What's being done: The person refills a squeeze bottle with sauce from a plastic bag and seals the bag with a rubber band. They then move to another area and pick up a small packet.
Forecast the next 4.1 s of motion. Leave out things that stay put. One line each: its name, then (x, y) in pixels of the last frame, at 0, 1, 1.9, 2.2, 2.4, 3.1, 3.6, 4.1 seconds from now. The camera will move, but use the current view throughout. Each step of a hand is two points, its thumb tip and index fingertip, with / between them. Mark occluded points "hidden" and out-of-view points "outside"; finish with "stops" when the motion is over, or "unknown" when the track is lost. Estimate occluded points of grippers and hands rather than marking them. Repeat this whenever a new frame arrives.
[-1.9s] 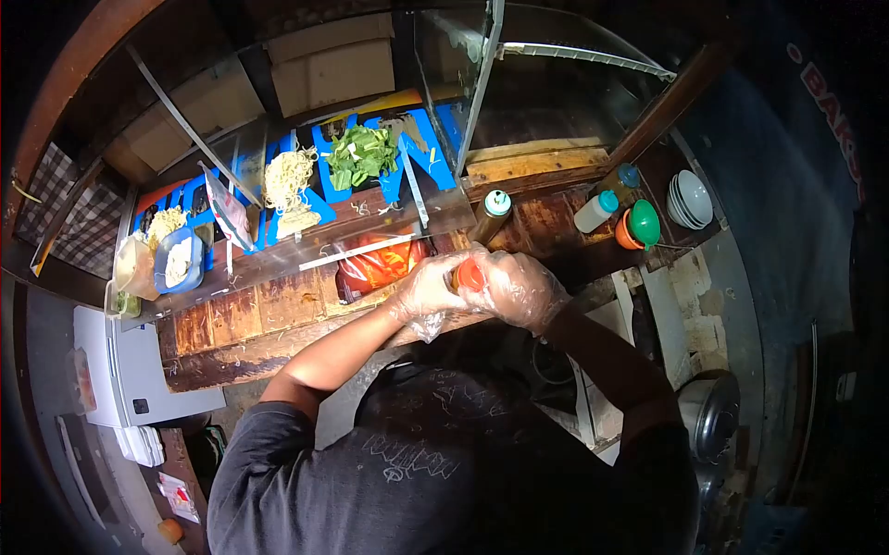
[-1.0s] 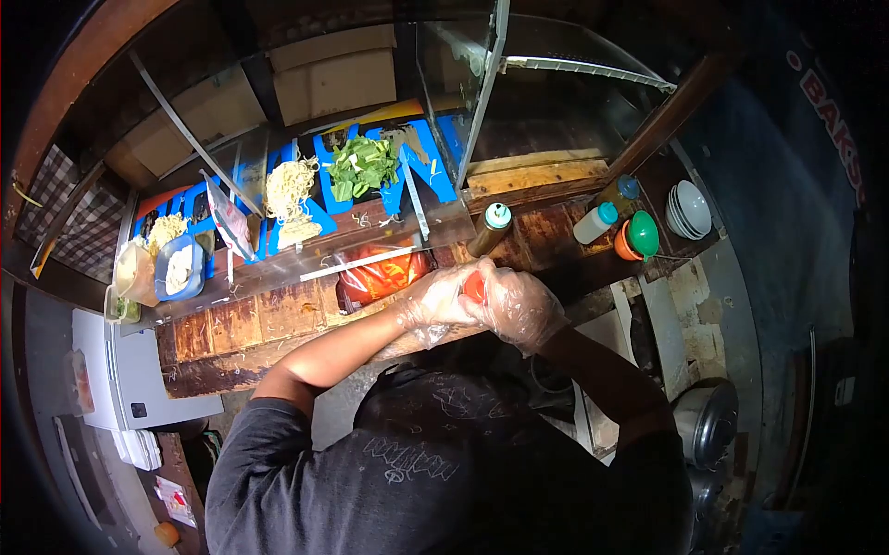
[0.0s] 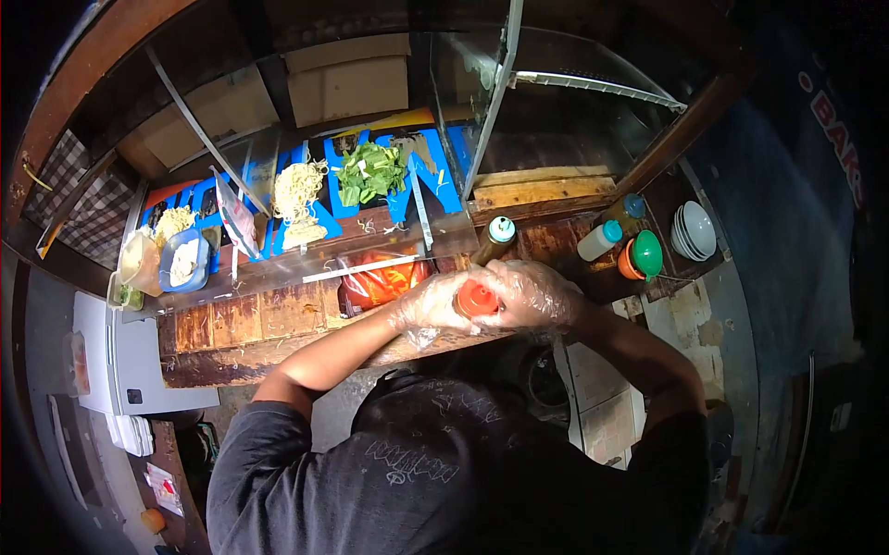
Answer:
left hand: (475, 333)/(491, 288) (481, 321)/(465, 260) (478, 326)/(461, 257) (477, 323)/(460, 255) (479, 325)/(461, 257) (478, 328)/(467, 273) (462, 331)/(458, 270) (482, 327)/(481, 278)
right hand: (478, 321)/(474, 275) (472, 314)/(486, 276) (468, 320)/(494, 280) (472, 319)/(492, 276) (479, 320)/(491, 269) (470, 318)/(498, 284) (491, 325)/(491, 275) (477, 319)/(502, 280)

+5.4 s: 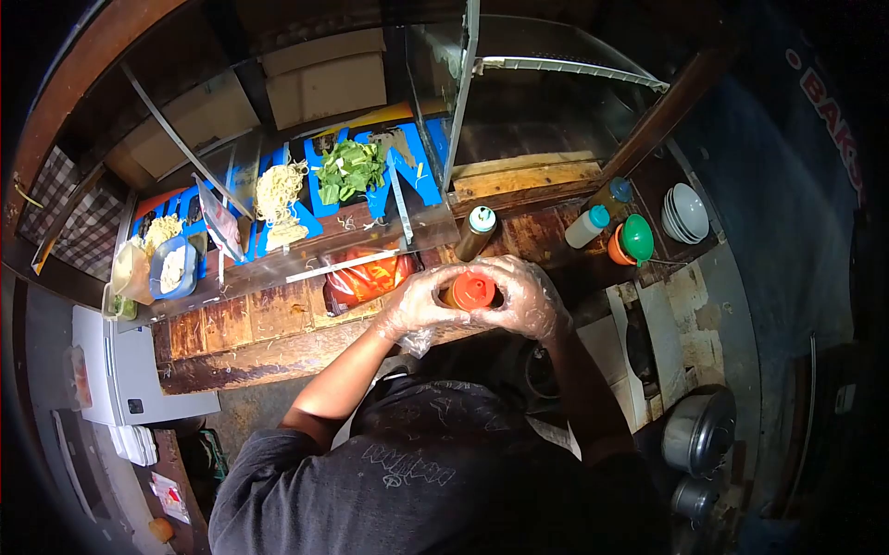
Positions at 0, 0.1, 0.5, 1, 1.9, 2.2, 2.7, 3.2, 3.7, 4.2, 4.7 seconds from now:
red nozzle cap: (474, 290) (474, 289) (473, 287) (480, 286) (479, 286) (481, 284) (478, 286) (479, 287) (478, 286) (492, 277) (534, 269)
right hand: (476, 310)/(480, 268) (470, 313)/(484, 262) (462, 305)/(487, 264) (471, 306)/(486, 264) (477, 304)/(483, 263) (473, 303)/(491, 262) (478, 313)/(481, 266) (475, 310)/(485, 262) (471, 306)/(487, 265) (491, 299)/(496, 256) (531, 284)/(540, 254)

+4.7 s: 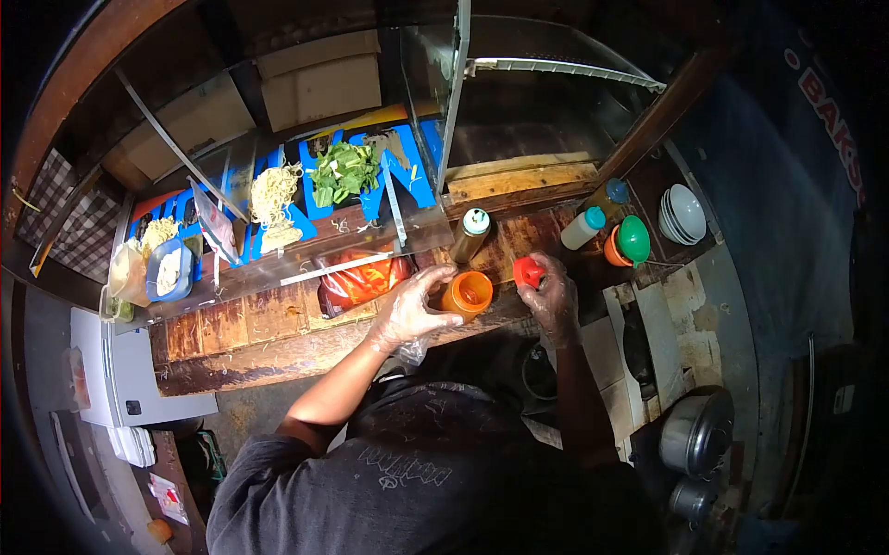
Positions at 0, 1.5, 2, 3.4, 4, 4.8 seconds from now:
left hand: (461, 321)/(450, 269) (420, 315)/(410, 276) (349, 309)/(334, 282) (338, 275)/(331, 274) (325, 272)/(330, 268) (325, 265)/(326, 260)
right hand: (525, 287)/(535, 257) (513, 305)/(539, 274) (380, 325)/(391, 288) (397, 266)/(405, 250) (399, 281)/(402, 261) (392, 286)/(397, 266)

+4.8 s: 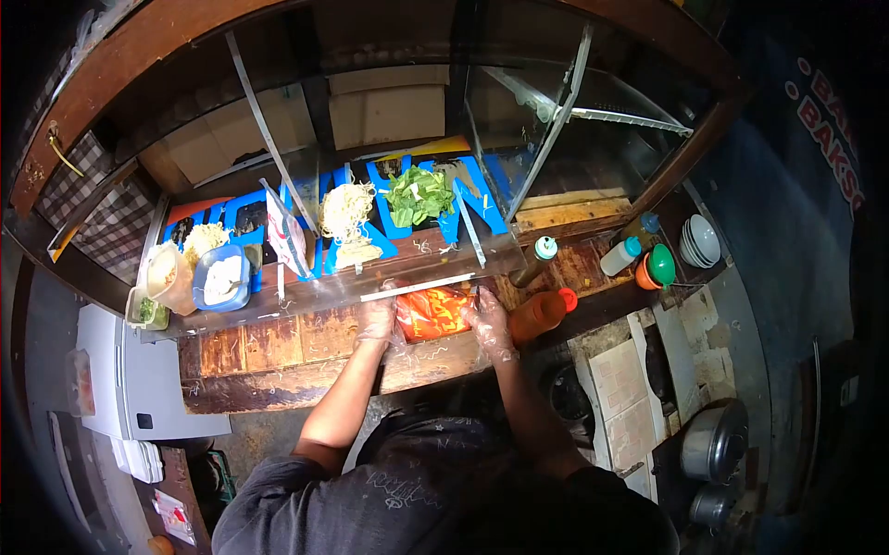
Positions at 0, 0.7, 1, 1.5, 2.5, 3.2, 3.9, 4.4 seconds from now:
red plastic sauce bag: (433, 312) (437, 312) (435, 313) (433, 313) (438, 312) (438, 311) (432, 319) (453, 345)
left hand: (395, 285)/(392, 281) (391, 292)/(394, 285) (393, 290)/(399, 287) (391, 293)/(396, 286) (391, 296)/(393, 293) (388, 292)/(391, 293) (390, 285)/(404, 284) (413, 303)/(431, 315)
right hand: (463, 307)/(466, 288) (479, 274)/(490, 264) (469, 277)/(496, 265) (457, 279)/(501, 264) (459, 329)/(497, 295) (481, 328)/(501, 300) (481, 315)/(479, 319) (509, 346)/(501, 336)

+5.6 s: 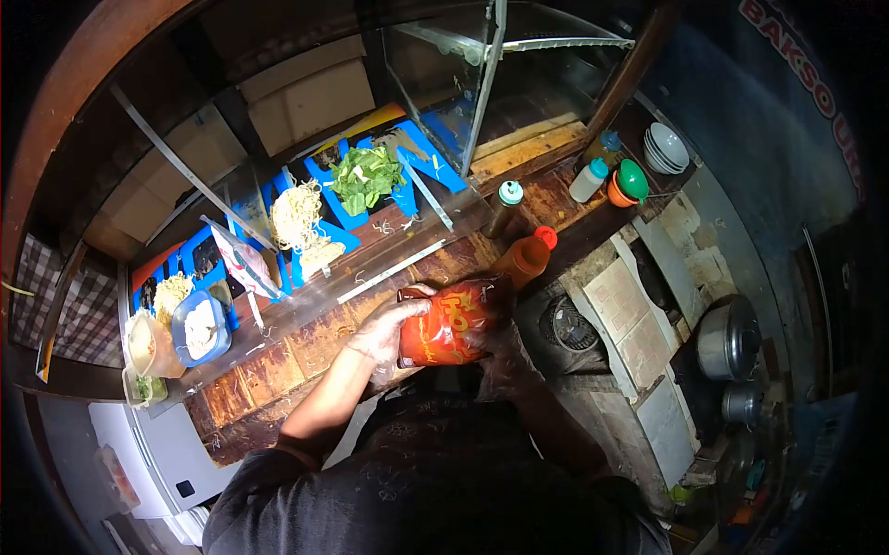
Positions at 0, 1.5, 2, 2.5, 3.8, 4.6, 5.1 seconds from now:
red plastic sauce bag: (453, 325) (503, 308) (489, 295) (490, 290) (493, 281) stops
left hand: (425, 306)/(434, 296) (485, 300)/(486, 275) (476, 277)/(483, 255) (483, 267)/(483, 252) (490, 246)/(476, 235) (489, 246)/(481, 235) (482, 246)/(471, 240)
right hand: (468, 337)/(478, 288) (530, 294)/(497, 287) (526, 267)/(489, 268) (523, 264)/(487, 265) (534, 253)/(494, 257) stops

